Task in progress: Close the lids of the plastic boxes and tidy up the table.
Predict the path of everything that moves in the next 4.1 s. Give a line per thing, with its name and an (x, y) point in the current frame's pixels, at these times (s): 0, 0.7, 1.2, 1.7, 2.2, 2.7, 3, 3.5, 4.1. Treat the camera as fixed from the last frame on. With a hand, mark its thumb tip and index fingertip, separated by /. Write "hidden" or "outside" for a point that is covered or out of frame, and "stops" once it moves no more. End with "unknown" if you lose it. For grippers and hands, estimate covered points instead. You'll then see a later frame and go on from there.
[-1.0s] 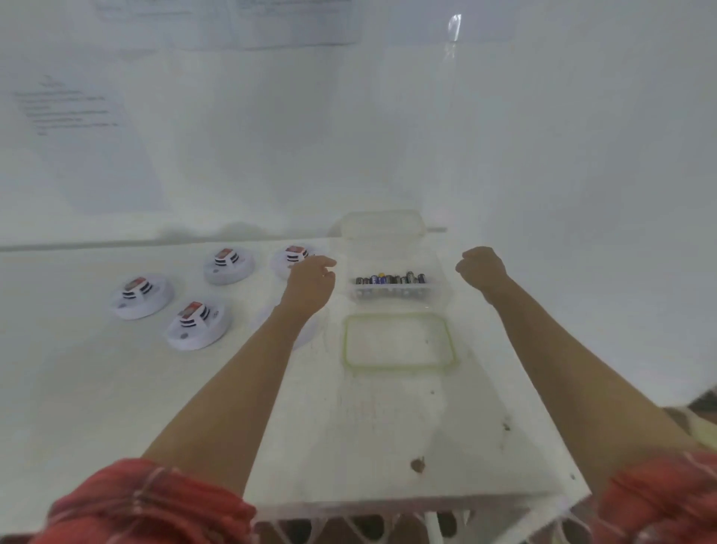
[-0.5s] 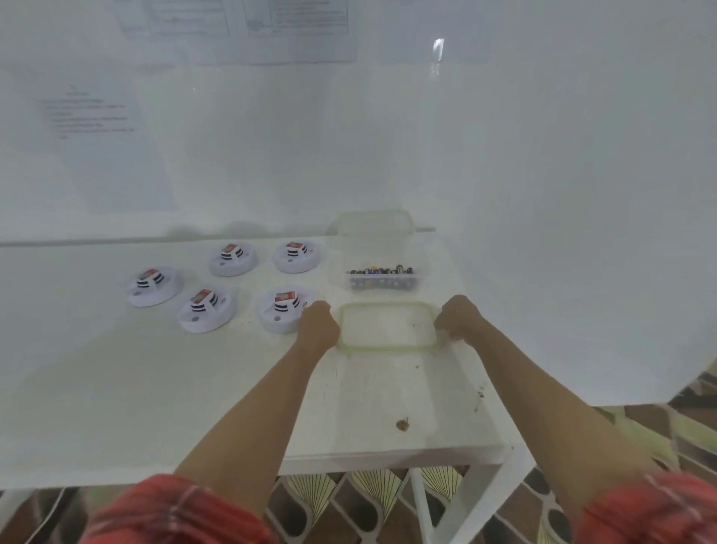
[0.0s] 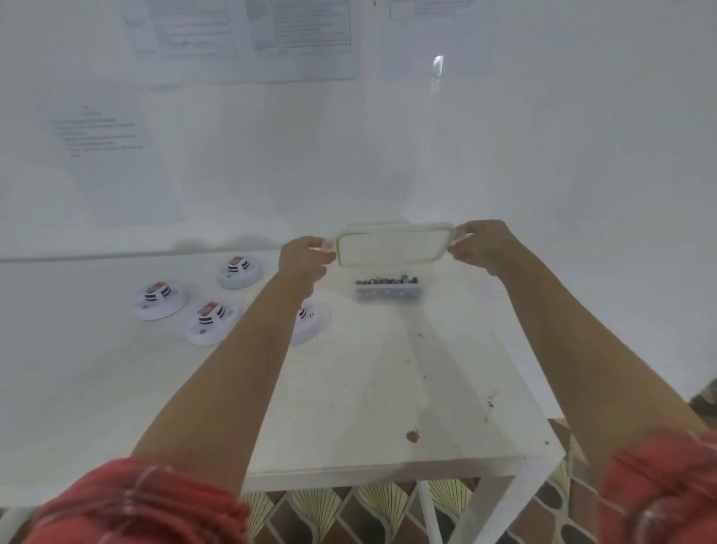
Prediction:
clear plastic lid with green rim: (393, 245) (389, 266) (391, 268) (390, 267) (389, 269) (396, 269) (395, 275) (390, 268) (385, 264)
left hand: (333, 259)/(330, 251) (353, 265)/(349, 260) (352, 274)/(345, 266) (362, 271)/(348, 270) (360, 277)/(352, 277) (389, 299)/(378, 265) (388, 293)/(377, 267) (343, 268)/(341, 270) (343, 270)/(345, 269)
right hand: (448, 251)/(452, 238) (436, 259)/(433, 255) (438, 270)/(437, 261) (419, 265)/(432, 262) (418, 269)/(425, 267) (381, 254)/(386, 247) (380, 258)/(386, 257) (439, 255)/(436, 260) (428, 269)/(427, 264)

